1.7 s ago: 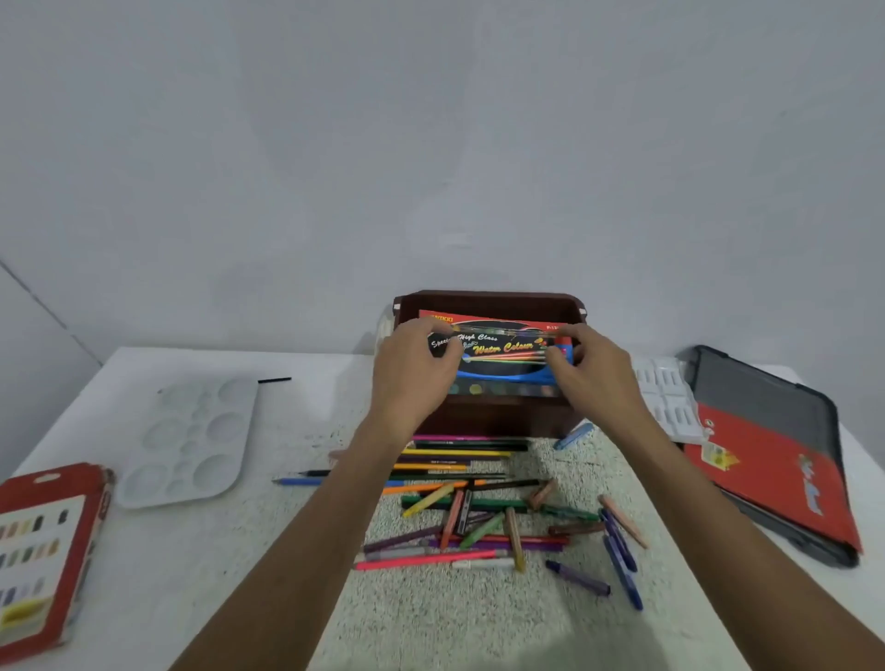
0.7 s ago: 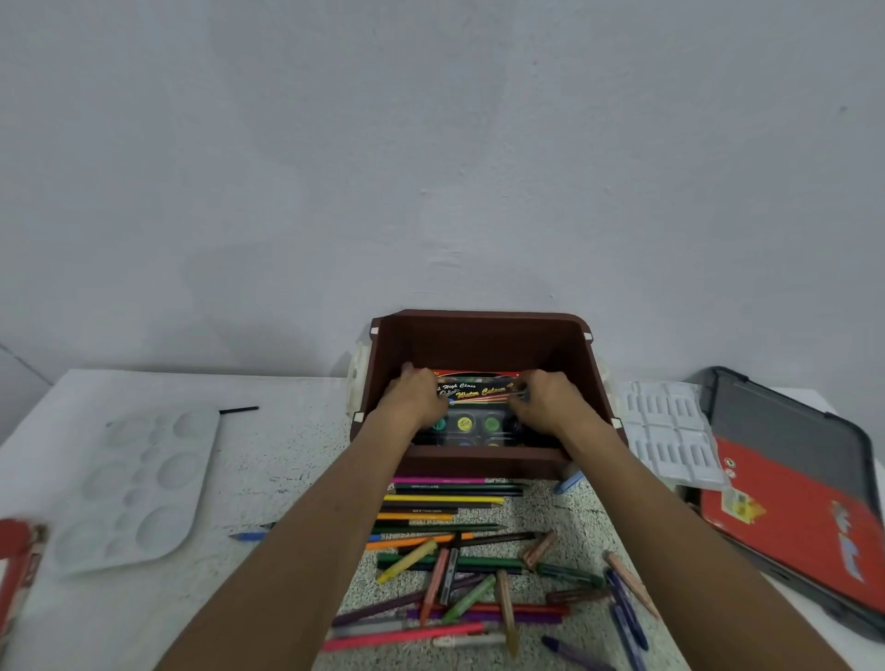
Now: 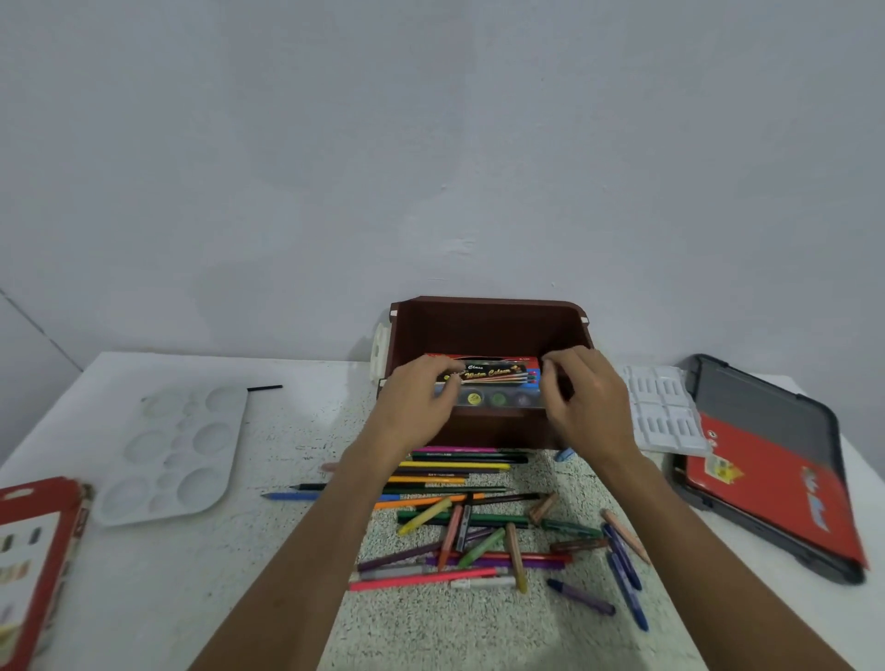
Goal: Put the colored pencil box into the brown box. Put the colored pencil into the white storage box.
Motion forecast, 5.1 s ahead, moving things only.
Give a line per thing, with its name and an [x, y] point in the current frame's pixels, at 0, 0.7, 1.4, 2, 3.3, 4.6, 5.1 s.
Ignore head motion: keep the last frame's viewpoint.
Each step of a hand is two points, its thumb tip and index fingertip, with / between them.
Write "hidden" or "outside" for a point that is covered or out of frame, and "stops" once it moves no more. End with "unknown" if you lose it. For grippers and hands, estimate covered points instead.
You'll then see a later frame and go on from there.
white slotted crayon tray: [661, 408] [661, 408] [666, 411] [669, 422] [546, 570] [501, 657] [502, 657]
left hand: [458, 375]/[465, 362] [591, 466]/[602, 456] [652, 451]/[634, 421] [650, 444]/[628, 414] [450, 559]/[483, 560] [454, 626]/[444, 581] [492, 662]/[460, 590]
right hand: [555, 366]/[548, 366] [674, 454]/[663, 428] [712, 454]/[708, 430] [735, 450]/[723, 429] [635, 572]/[598, 587] [560, 625]/[551, 598] [595, 615]/[584, 585]

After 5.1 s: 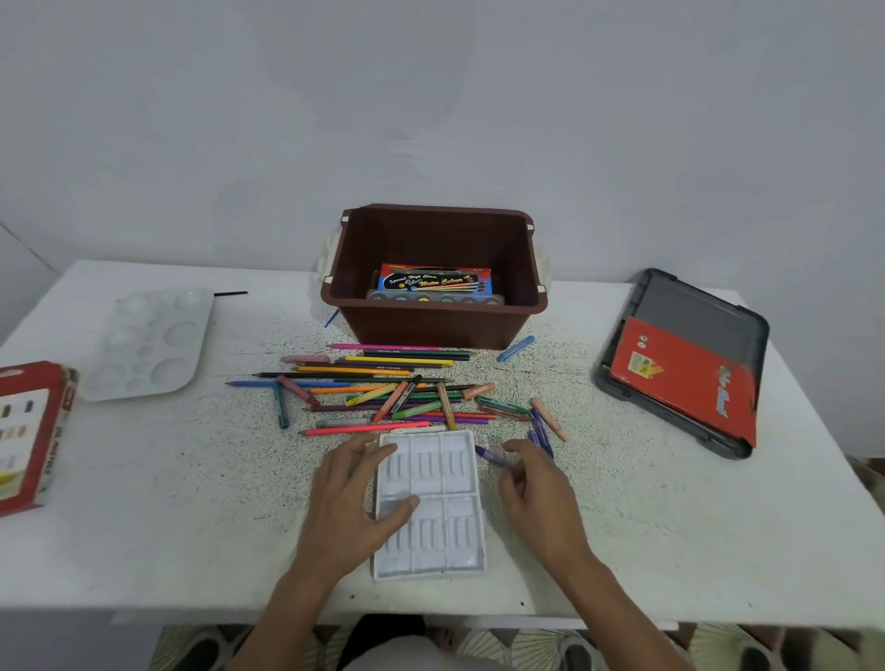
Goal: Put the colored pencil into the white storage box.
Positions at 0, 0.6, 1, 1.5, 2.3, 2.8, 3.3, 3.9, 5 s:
purple crayon: [495, 457] [483, 442] [466, 457] stops
blue crayon: [532, 437] [532, 437] [532, 437] [532, 437] [539, 453] [490, 445] [463, 461] stops
dark blue crayon: [541, 433] [541, 433] [541, 433] [541, 433] [541, 433] [541, 433] [541, 433] [541, 433] [517, 424]
left hand: [413, 498]/[393, 449] [413, 497]/[389, 439] [413, 496]/[389, 439] [413, 495]/[390, 438] [415, 495]/[379, 428] stops
right hand: [505, 469]/[500, 447] [484, 449]/[481, 449] [467, 461]/[475, 452] [467, 462]/[475, 453] [549, 469]/[557, 475] [489, 440]/[489, 438] [460, 451]/[456, 440] [451, 454]/[465, 435] [500, 427]/[500, 412]

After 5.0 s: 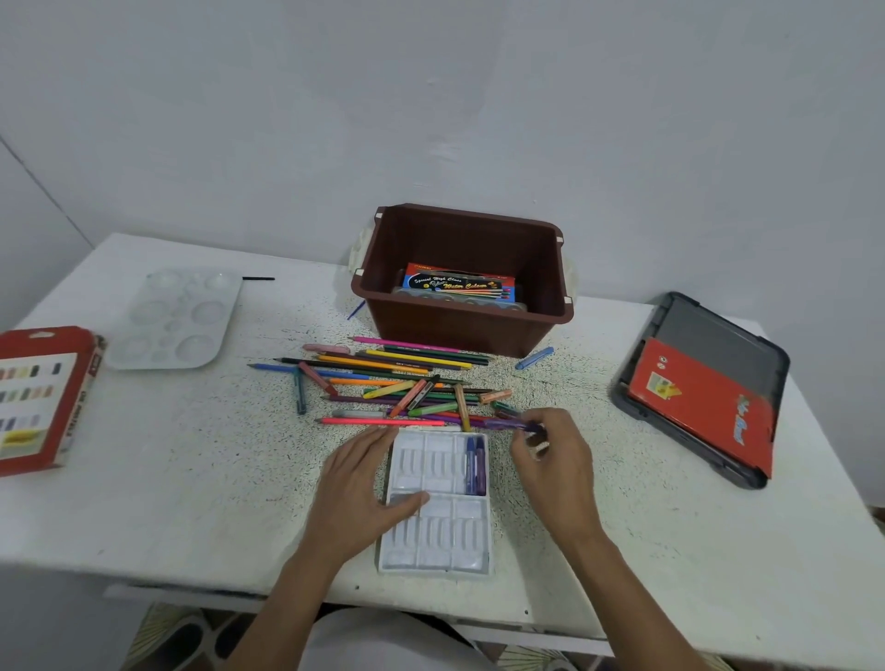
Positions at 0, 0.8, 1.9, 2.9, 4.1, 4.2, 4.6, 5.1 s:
dark blue crayon: [534, 432] [462, 460] [445, 462] stops
long peach crayon: [561, 428] [561, 428] [559, 426] [513, 429] [448, 457] [448, 456] [448, 464] [445, 469]
right hand: [516, 433]/[517, 418] [458, 456]/[464, 442] [563, 442]/[576, 431] [504, 430]/[504, 429] [448, 465]/[453, 461] [449, 465]/[453, 464] [463, 448]/[461, 449] [481, 400]/[502, 391]

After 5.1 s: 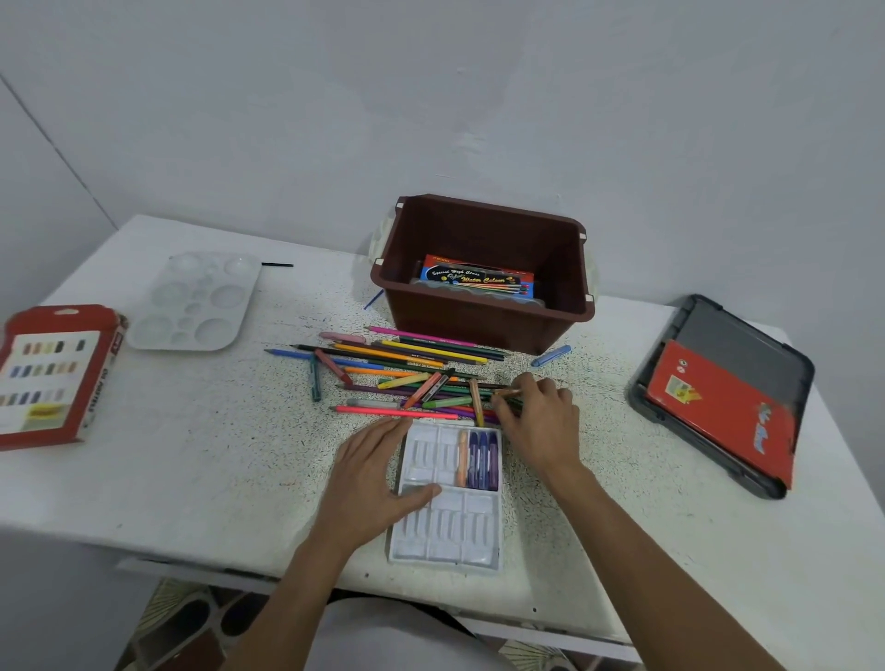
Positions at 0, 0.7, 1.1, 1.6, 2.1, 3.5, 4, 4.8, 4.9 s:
short peach crayon: [507, 393] [465, 414] [450, 463] stops
brown crayon: [534, 419] [534, 419] [534, 419] [534, 419] [533, 418] [449, 451] [442, 461] [442, 453] [443, 450]
right hand: [496, 395]/[518, 387] [461, 428]/[469, 411] [447, 473]/[449, 451] [451, 469]/[450, 462] [550, 432]/[552, 409] [454, 435]/[453, 425] [445, 435]/[444, 429] [444, 461]/[442, 461] [447, 458]/[442, 457]

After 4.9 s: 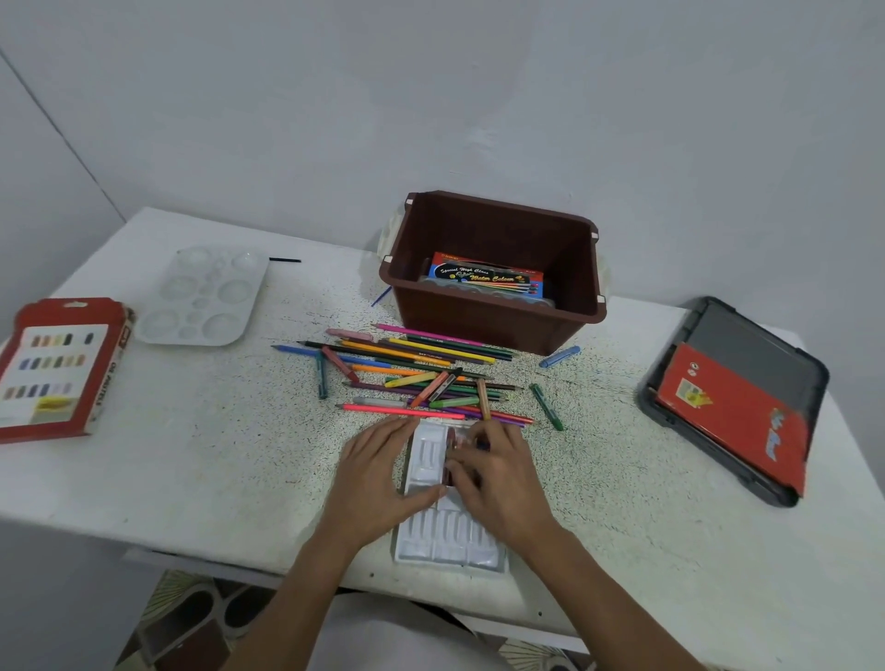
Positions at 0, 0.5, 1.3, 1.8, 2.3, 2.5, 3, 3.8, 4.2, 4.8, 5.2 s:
dark green crayon: [546, 407] [546, 404] [452, 449] [436, 465] [438, 450] [436, 464] stops
ochre crayon: [484, 400] [484, 400] [484, 400] [484, 400] [484, 400] [484, 400] [482, 398] [442, 437] [426, 457] stops
right hand: [454, 459]/[449, 457] [549, 412]/[559, 412] [453, 437]/[452, 408] [436, 450]/[441, 444] [437, 455]/[434, 451] [470, 425]/[469, 412] [489, 409]/[489, 396] [445, 432]/[437, 414] [431, 441]/[429, 425] [427, 456]/[428, 458] [460, 415]/[449, 403]

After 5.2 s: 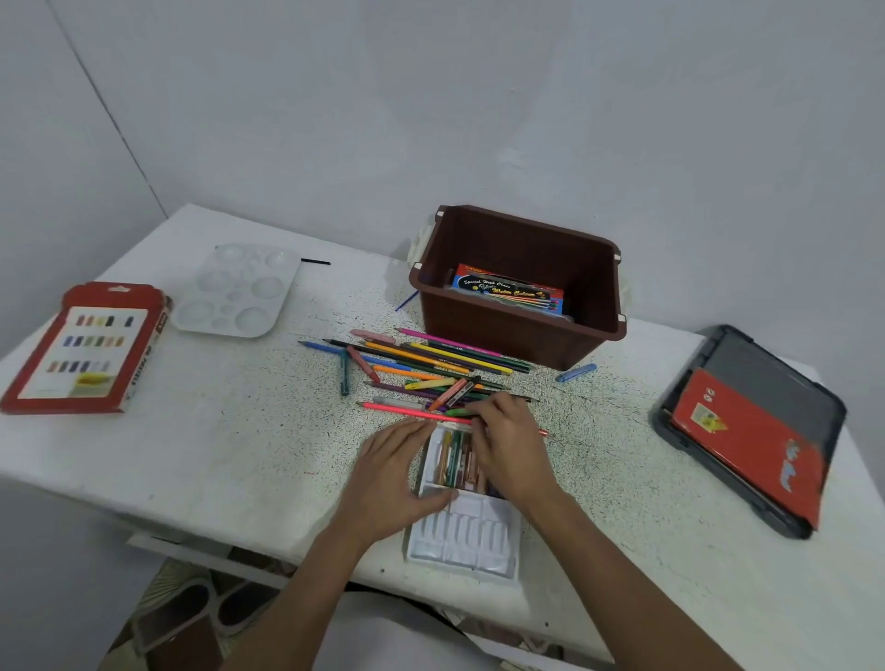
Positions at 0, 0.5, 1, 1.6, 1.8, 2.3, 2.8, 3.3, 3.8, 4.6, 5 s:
light green crayon: [462, 412] [462, 409] [450, 435] [436, 449] [431, 459] [436, 448] stops
salmon red crayon: [447, 396] [447, 396] [447, 396] [447, 396] [447, 396] [447, 396] [447, 396] [447, 389] [422, 423] [420, 515] [418, 520]
left hand: [455, 489]/[432, 418] [456, 490]/[432, 417] [456, 490]/[423, 404] [453, 488]/[425, 403] [450, 489]/[425, 404] [453, 480]/[427, 407] [429, 424]/[430, 408] [436, 391]/[431, 388] [416, 412]/[411, 398] [425, 509]/[428, 468] [433, 475]/[439, 450]
right hand: [477, 420]/[467, 408] [473, 415]/[471, 406] [447, 434]/[451, 414] [434, 446]/[437, 422] [436, 451]/[437, 451] [464, 469]/[457, 447] [491, 504]/[498, 459] [498, 499]/[498, 455] stops

